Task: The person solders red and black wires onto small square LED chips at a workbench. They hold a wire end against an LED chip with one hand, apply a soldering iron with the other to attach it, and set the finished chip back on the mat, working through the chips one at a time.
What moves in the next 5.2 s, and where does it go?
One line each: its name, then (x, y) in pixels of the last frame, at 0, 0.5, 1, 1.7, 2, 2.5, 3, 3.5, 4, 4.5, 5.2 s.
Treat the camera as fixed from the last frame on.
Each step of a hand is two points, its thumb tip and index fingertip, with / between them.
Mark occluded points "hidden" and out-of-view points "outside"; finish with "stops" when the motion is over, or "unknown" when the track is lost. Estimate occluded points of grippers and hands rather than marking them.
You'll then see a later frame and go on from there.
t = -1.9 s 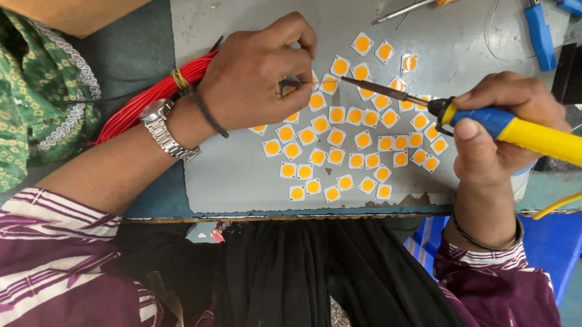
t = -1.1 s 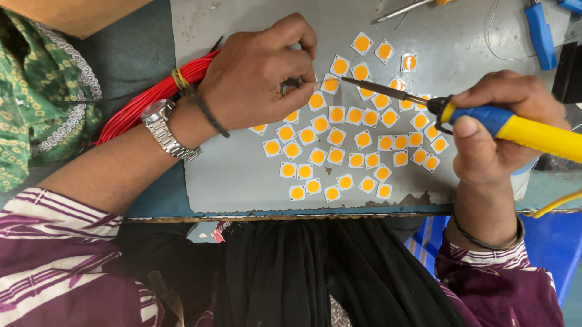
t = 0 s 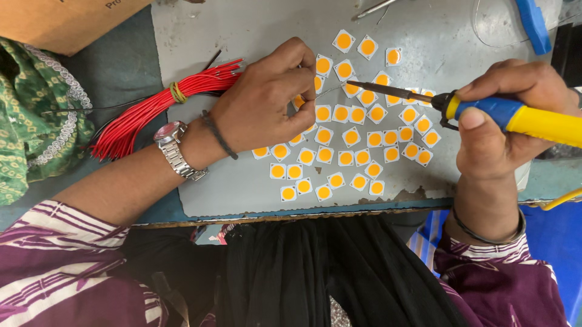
yellow and blue soldering iron: (477, 109) (471, 114) (505, 105) (484, 109) (486, 108) (499, 113) (471, 105) (469, 110) (446, 107) (442, 107) (449, 77)
thin solder wire: (318, 94) (318, 95) (335, 98) (337, 100) (338, 100) (334, 101) (313, 76) (281, 105) (287, 101) (290, 102) (282, 91)
left hand: (310, 106)/(301, 100) (310, 106)/(301, 100) (330, 103)/(321, 99) (329, 109)/(321, 103) (330, 108)/(323, 102) (328, 106)/(320, 102) (313, 75)/(302, 76) (277, 110)/(271, 105) (283, 111)/(276, 104) (285, 111)/(277, 105) (277, 99)/(271, 96)
right hand: (466, 108)/(478, 89) (459, 111)/(469, 91) (505, 103)/(507, 89) (477, 110)/(480, 94) (480, 109)/(485, 98) (493, 111)/(494, 94) (457, 104)/(465, 89) (462, 111)/(472, 91) (434, 110)/(445, 90) (429, 112)/(442, 94) (441, 72)/(447, 63)

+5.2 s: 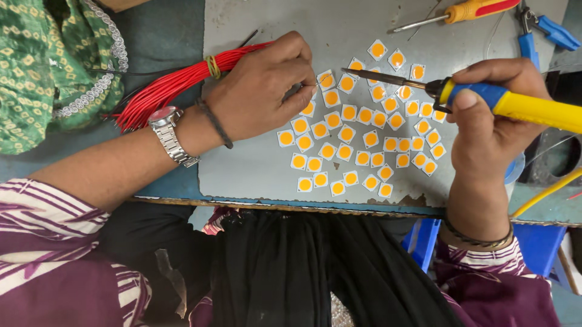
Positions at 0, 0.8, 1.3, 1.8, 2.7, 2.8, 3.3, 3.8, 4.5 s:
yellow and blue soldering iron: (471, 95) (452, 92) (461, 103) (452, 103) (448, 122) (445, 120) (457, 124) (446, 125) (445, 121)
thin solder wire: (316, 85) (316, 81) (311, 96) (311, 97) (313, 98) (313, 98) (314, 99) (314, 100) (301, 93)
left hand: (311, 92)/(306, 89) (311, 89)/(304, 86) (308, 104)/(298, 96) (308, 103)/(296, 97) (308, 104)/(297, 99) (308, 104)/(297, 99) (309, 105)/(297, 102) (308, 106)/(296, 102) (301, 99)/(291, 93)
right hand: (466, 89)/(469, 83) (439, 85)/(445, 81) (451, 101)/(458, 92) (437, 100)/(446, 92) (437, 123)/(445, 110) (433, 122)/(443, 107) (446, 125)/(455, 108) (433, 126)/(444, 110) (436, 122)/(443, 107)

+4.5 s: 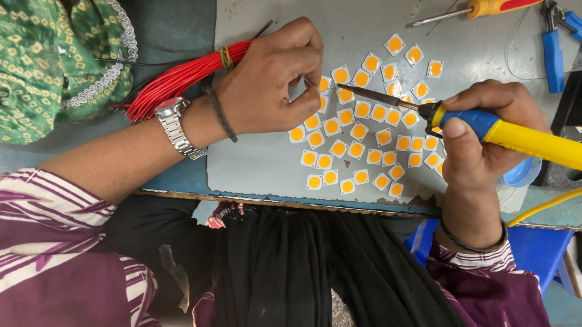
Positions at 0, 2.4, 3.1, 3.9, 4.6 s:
yellow and blue soldering iron: (464, 120) hidden (482, 105) (473, 108) (477, 111)
thin solder wire: (314, 87) (299, 80) (331, 103) (333, 102) (339, 102)
left hand: (313, 94)/(304, 87) (306, 84)/(292, 79) (325, 108)/(313, 106) (327, 110)/(318, 109) (331, 107)/(321, 106)
right hand: (454, 121)/(462, 106) (522, 44)/(501, 55) (494, 104)/(480, 104) (477, 106)/(470, 101) (480, 114)/(471, 107)

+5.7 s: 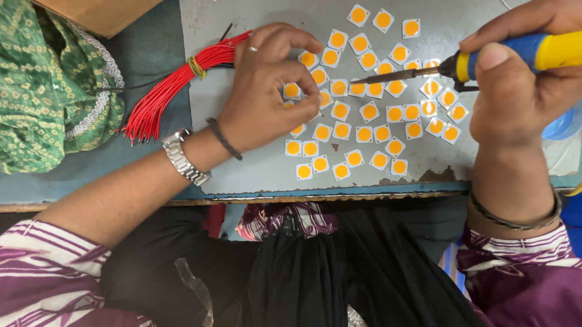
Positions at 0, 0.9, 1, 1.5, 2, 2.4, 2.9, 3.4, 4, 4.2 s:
yellow and blue soldering iron: (486, 61) (475, 67) (487, 62) (473, 66) (495, 53) (493, 47) (486, 47) (511, 34) (497, 40) (496, 39)
thin solder wire: (319, 96) (328, 95) (330, 94) (333, 96) (336, 86) (346, 85) (346, 84) (358, 80) stops
left hand: (314, 103)/(306, 103) (321, 102)/(311, 102) (322, 102)/(311, 102) (324, 104)/(316, 105) (328, 95)/(320, 94) (338, 93)/(330, 94) (339, 91)/(332, 92) (346, 83)/(338, 82) (341, 86)/(335, 86) (342, 86)/(336, 85)
right hand: (492, 49)/(479, 55) (478, 61)/(464, 59) (488, 58)/(473, 58) (470, 61)/(458, 65) (500, 48)/(482, 58) (495, 45)/(486, 50) (493, 42)/(480, 52) (522, 19)/(512, 32) (496, 26)/(513, 28) (502, 31)/(519, 33)

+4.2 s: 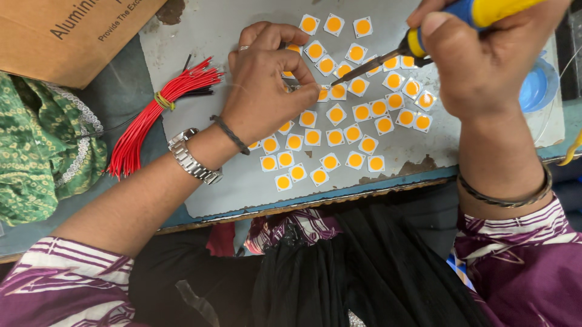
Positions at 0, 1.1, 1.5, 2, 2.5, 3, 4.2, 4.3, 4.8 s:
yellow and blue soldering iron: (441, 25) (445, 32) (458, 25) (439, 27) (463, 33) (451, 38) (538, 60) (521, 64) (494, 71)
thin solder wire: (319, 86) (331, 97) (320, 86) (316, 86) (322, 99) (312, 98) (335, 53) (330, 73) (327, 77)
left hand: (309, 94)/(303, 93) (322, 103)/(317, 101) (311, 90)/(305, 87) (307, 94)/(299, 89) (315, 106)/(309, 105) (304, 98)/(295, 100) (328, 58)/(316, 54) (325, 73)/(312, 66) (323, 83)/(312, 75)
right hand: (444, 16)/(462, 15) (453, 24)/(457, 29) (457, 24)/(458, 31) (449, 30)/(445, 38) (461, 32)/(453, 40) (455, 28)/(448, 42) (551, 62)/(553, 38) (531, 63)/(539, 38) (497, 70)/(506, 54)

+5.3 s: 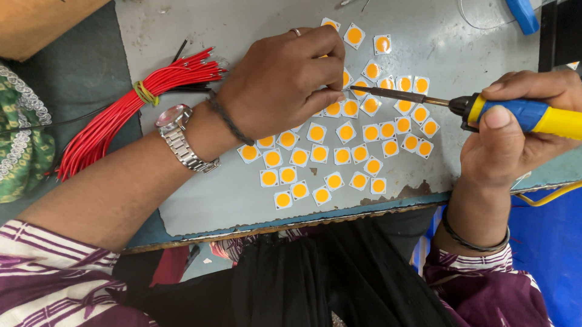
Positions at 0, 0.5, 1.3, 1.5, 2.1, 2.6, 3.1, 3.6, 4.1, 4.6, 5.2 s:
yellow and blue soldering iron: (491, 112) (542, 111) (558, 102) (528, 106) (539, 106) (526, 108) (535, 107) (534, 108) (531, 109) (540, 123) (536, 124)
thin solder wire: (343, 93) (350, 63) (386, 67) (378, 68) (387, 90) (394, 84) (396, 76) (402, 80) (404, 81) (412, 98) (413, 97)
left hand: (338, 98)/(324, 86) (341, 64)/(330, 53) (372, 67)/(368, 67) (369, 70)/(362, 67) (376, 88)/(368, 85) (376, 86)/(367, 89) (383, 79)/(377, 78) (386, 87)/(377, 88) (388, 85)/(378, 89) (395, 94)/(386, 98) (398, 92)/(388, 96)
right hand: (494, 112)/(500, 98) (555, 111)/(556, 88) (577, 106)/(565, 91) (534, 103)/(536, 91) (557, 108)/(536, 95) (540, 106)/(526, 104) (549, 104)/(533, 102) (550, 102)/(537, 98) (553, 108)/(538, 100) (558, 120)/(543, 111) (552, 120)/(542, 111)

